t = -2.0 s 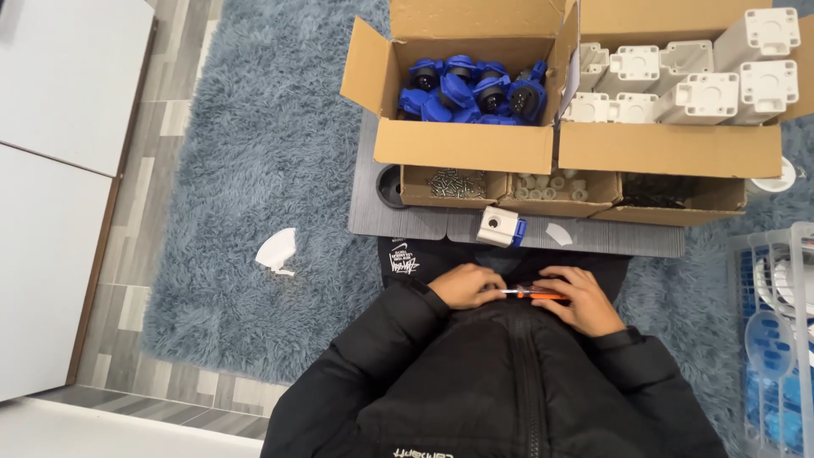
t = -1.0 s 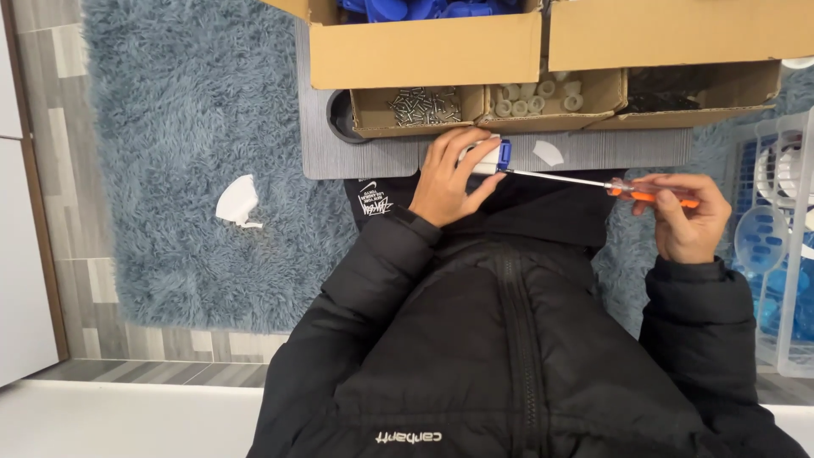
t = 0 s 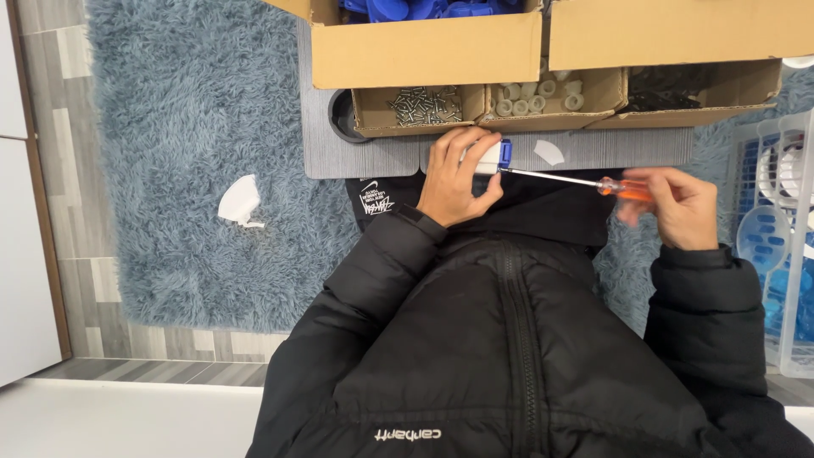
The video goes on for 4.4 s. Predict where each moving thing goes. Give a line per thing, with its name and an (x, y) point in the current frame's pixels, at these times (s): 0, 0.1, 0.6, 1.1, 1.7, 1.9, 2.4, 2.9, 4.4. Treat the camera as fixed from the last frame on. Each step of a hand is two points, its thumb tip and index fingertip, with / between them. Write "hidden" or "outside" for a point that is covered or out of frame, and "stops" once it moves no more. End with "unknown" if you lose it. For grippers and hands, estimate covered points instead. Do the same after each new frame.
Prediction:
orange-handled screwdriver: (598, 184) (596, 184) (596, 182) (598, 174) (600, 173) stops
right hand: (648, 175)/(627, 175) (639, 174)/(628, 182) (650, 159)/(624, 186) (649, 156)/(628, 186) (653, 155)/(636, 174) (653, 166)/(653, 158) (646, 168)/(645, 160) (647, 166)/(643, 164) (653, 162)/(642, 163)

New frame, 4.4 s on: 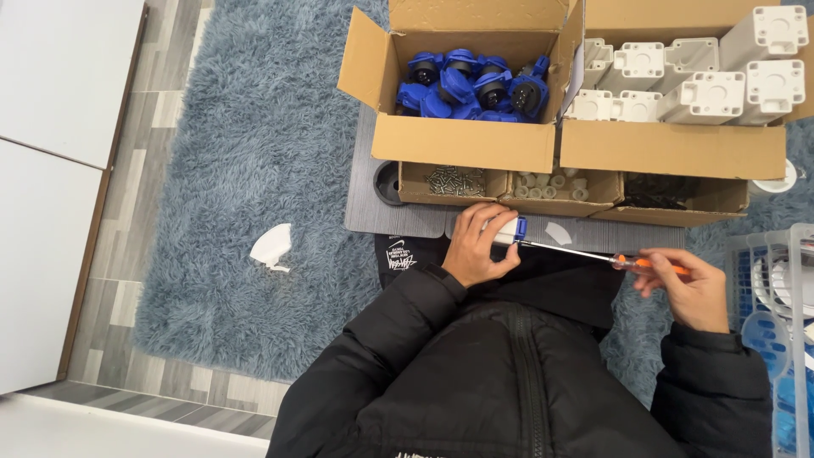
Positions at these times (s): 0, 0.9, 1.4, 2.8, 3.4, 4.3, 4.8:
orange-handled screwdriver: (608, 258) (620, 261) (627, 260) (624, 262) (611, 268) (604, 260) (601, 259)
left hand: (514, 242)/(514, 213) (523, 239)/(526, 223) (490, 209)/(489, 208) (493, 252)/(511, 237) (502, 249)/(511, 237) (514, 246)/(517, 229) (514, 245)/(516, 229)
right hand: (651, 257)/(642, 257) (659, 279)/(665, 269) (668, 278)/(676, 270) (687, 271)/(684, 266) (669, 271)/(668, 271) (664, 258)/(650, 261) (641, 276)/(646, 259)

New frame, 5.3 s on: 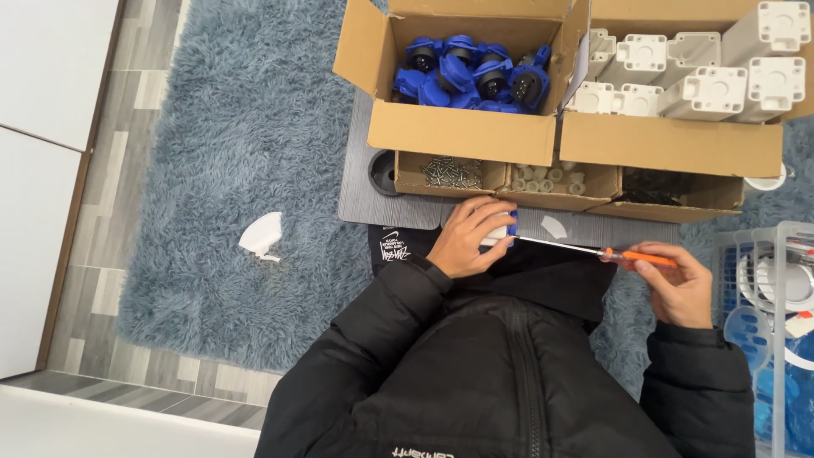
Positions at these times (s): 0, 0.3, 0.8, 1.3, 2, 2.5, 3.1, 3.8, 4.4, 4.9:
right hand: (639, 265)/(643, 249) (635, 249)/(624, 254) (643, 245)/(624, 252) (638, 255)/(627, 248) (636, 250)/(626, 252) (638, 247)/(624, 254) (633, 251)/(626, 255) (631, 265)/(634, 253) stops

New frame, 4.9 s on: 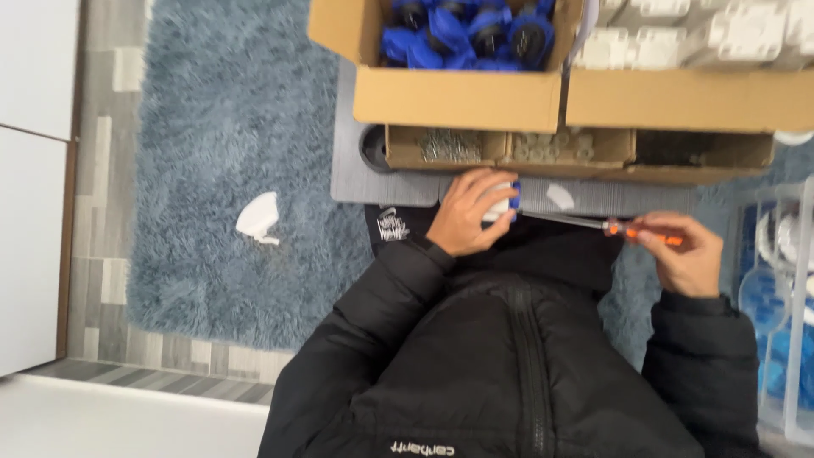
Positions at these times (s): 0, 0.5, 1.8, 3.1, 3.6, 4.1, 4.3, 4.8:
left hand: (512, 211)/(515, 193) (506, 214)/(514, 195) (508, 213)/(515, 207) (505, 213)/(508, 209) (526, 219)/(511, 212) (510, 215)/(511, 211) stops
right hand: (638, 234)/(648, 224) (635, 232)/(640, 224) (635, 236)/(648, 226) (637, 238)/(644, 227) (645, 231)/(641, 225) (658, 217)/(645, 218) (647, 233)/(648, 223) (646, 228)/(650, 215)

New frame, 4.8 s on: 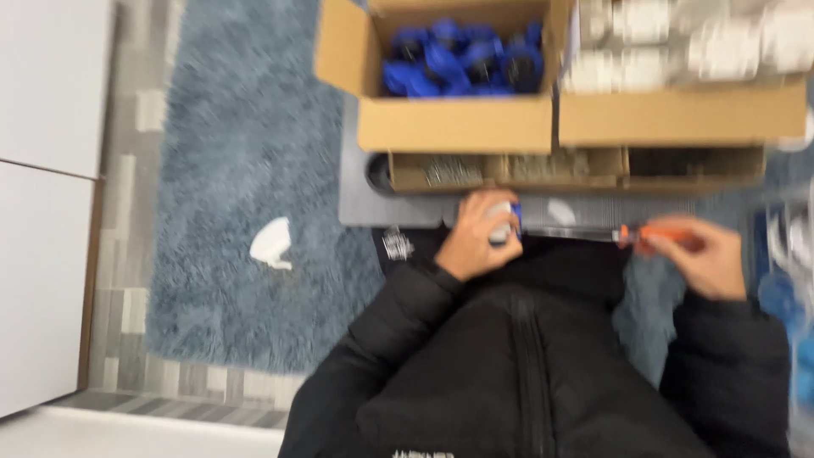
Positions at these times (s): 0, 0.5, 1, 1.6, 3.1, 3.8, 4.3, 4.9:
orange-handled screwdriver: (612, 234) (611, 244) (615, 243) (609, 236) (618, 235) (615, 236) (624, 236) (638, 233)
left hand: (511, 234)/(514, 225) (509, 233)/(515, 228) (511, 236)/(516, 231) (512, 232)/(516, 225) (514, 230)/(517, 227) (511, 235)/(512, 224) (518, 227)/(515, 223) (498, 210)/(496, 208)
right hand: (650, 239)/(653, 226) (648, 245)/(648, 237) (652, 246)/(655, 238) (660, 222)/(642, 231) (650, 242)/(652, 230) (647, 247)/(653, 234) (656, 251)/(663, 236) (676, 249)/(685, 234)

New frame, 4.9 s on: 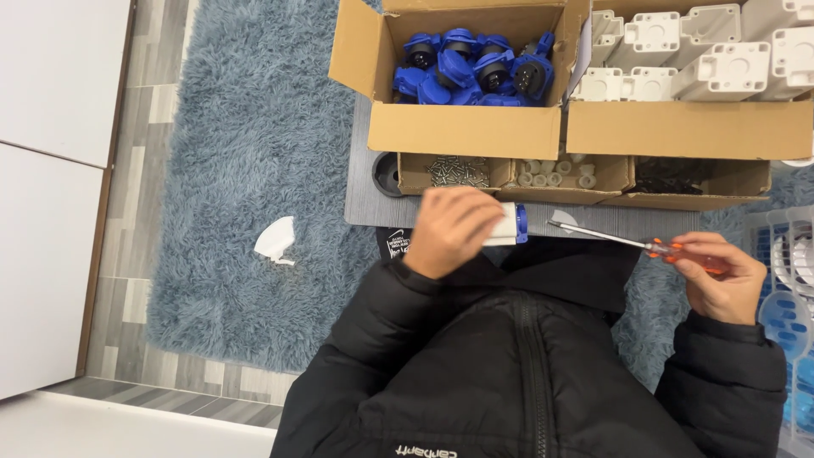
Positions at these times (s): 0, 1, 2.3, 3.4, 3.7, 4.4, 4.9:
orange-handled screwdriver: (640, 244) (647, 232) (621, 254) (609, 250) stops
left hand: (502, 215)/(500, 212) (525, 251)/(514, 208) (521, 236)/(523, 226) (517, 232)/(526, 224) stops
right hand: (677, 262)/(686, 247) (710, 249)/(715, 242) (679, 257)/(685, 251) (656, 248)/(649, 245) (657, 261)/(665, 242) (651, 264)/(661, 247) (648, 266)/(659, 240)

